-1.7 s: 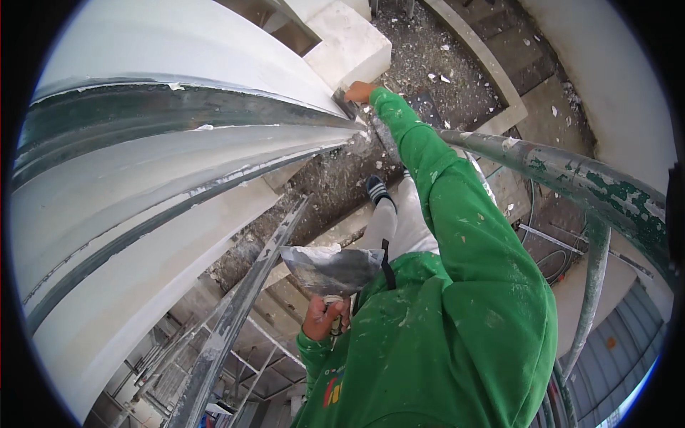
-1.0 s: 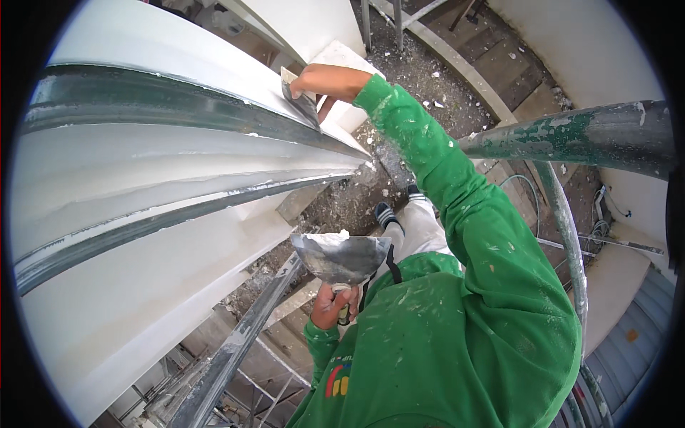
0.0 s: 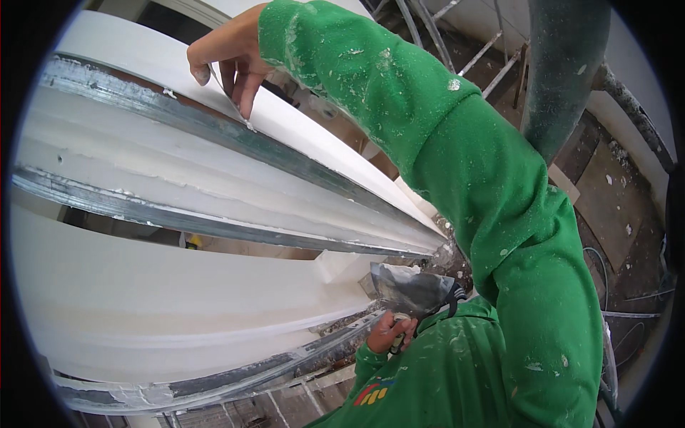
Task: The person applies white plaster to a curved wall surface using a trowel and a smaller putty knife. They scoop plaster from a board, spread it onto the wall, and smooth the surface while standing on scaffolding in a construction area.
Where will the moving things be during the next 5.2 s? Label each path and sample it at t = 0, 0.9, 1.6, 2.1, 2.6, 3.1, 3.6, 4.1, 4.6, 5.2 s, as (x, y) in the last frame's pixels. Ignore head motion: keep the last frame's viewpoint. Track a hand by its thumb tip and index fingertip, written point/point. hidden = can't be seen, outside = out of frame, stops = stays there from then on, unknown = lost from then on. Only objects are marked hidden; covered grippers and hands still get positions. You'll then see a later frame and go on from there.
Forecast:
wide metal putty knife with handle: (410, 293) (400, 291) (297, 335) (371, 324) (398, 318) (399, 316) (403, 314) (394, 307) (400, 294) (398, 290)
small rectangular metal scraper: (226, 91) hidden (349, 291) (434, 191) (430, 206) (423, 215) (399, 197) (335, 145) (237, 97) (106, 42)
left hand: (406, 319)/(411, 323) (405, 320)/(411, 324) (321, 373)/(326, 362) (383, 345)/(379, 329) (408, 326)/(411, 326) (409, 325)/(408, 320) (411, 326)/(415, 324) (403, 326)/(406, 317) (403, 316)/(408, 318) (411, 316)/(414, 310)

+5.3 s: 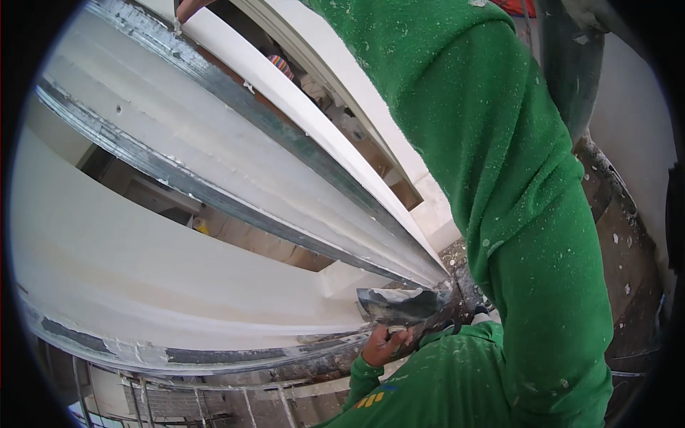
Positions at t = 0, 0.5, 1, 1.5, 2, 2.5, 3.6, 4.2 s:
wide metal putty knife with handle: (397, 308) (357, 295) (381, 295) (383, 320) (348, 303) (420, 335) (381, 354) (321, 422)
small rectangular metal scraper: (177, 15) (369, 245) (421, 279) (416, 305) (378, 295) (386, 305) hidden hidden
left hand: (406, 334)/(408, 331) (353, 332)/(361, 308) (372, 315)/(368, 291) (368, 347)/(378, 346) (379, 336)/(375, 330) (414, 367)/(412, 379) (397, 377)/(405, 386) (339, 427)/(336, 423)
right hand: outside (383, 269)/(358, 228) (426, 274)/(415, 267) (417, 328)/(413, 306) (397, 305)/(377, 305) (365, 297)/(370, 288) (378, 330)/(377, 342) (334, 376)/(340, 381)

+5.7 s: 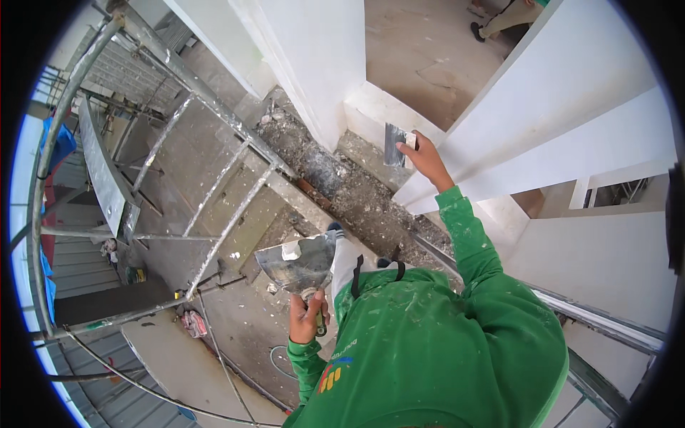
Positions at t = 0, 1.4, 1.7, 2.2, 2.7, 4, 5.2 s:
wide metal putty knife with handle: (300, 267) outside outside outside outside outside outside
small rectangular metal scraper: (398, 146) (462, 102) (450, 136) (457, 117) hidden outside outside
left hand: (320, 294)/(315, 288) outside outside outside outside outside outside
right hand: (400, 144)/(406, 140) (462, 100)/(464, 102) (451, 133)/(454, 136) (456, 115)/(459, 122) (451, 57)/(455, 64) outside outside

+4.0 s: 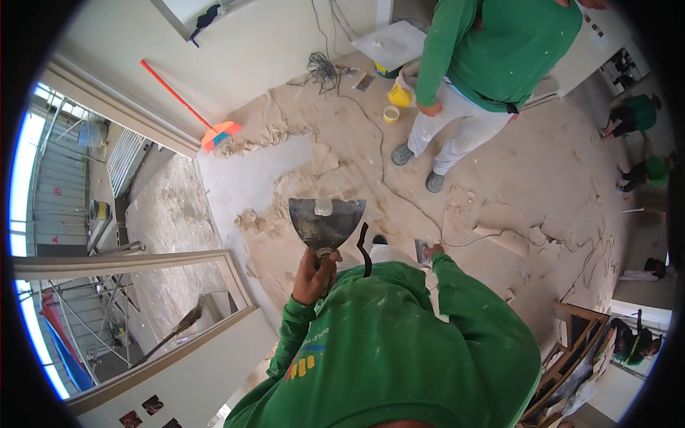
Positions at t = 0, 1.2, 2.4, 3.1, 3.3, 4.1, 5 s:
wide metal putty knife with handle: (325, 227) (320, 32) (314, 34) (343, 6) outside (331, 6) (268, 230)
small rectangular metal scraper: (423, 251) (377, 55) (380, 51) (402, 30) outside outside (224, 229)
left hand: (333, 254)/(331, 248) (322, 32)/(320, 35) (316, 33)/(315, 36) (338, 4)/(341, 9) outside outside/(328, 9) (277, 213)/(268, 239)
right hand: (419, 249)/(430, 249) (380, 58)/(378, 54) (385, 52)/(382, 51) (401, 30)/(402, 31) outside (320, 0)/outside (221, 243)/(241, 241)

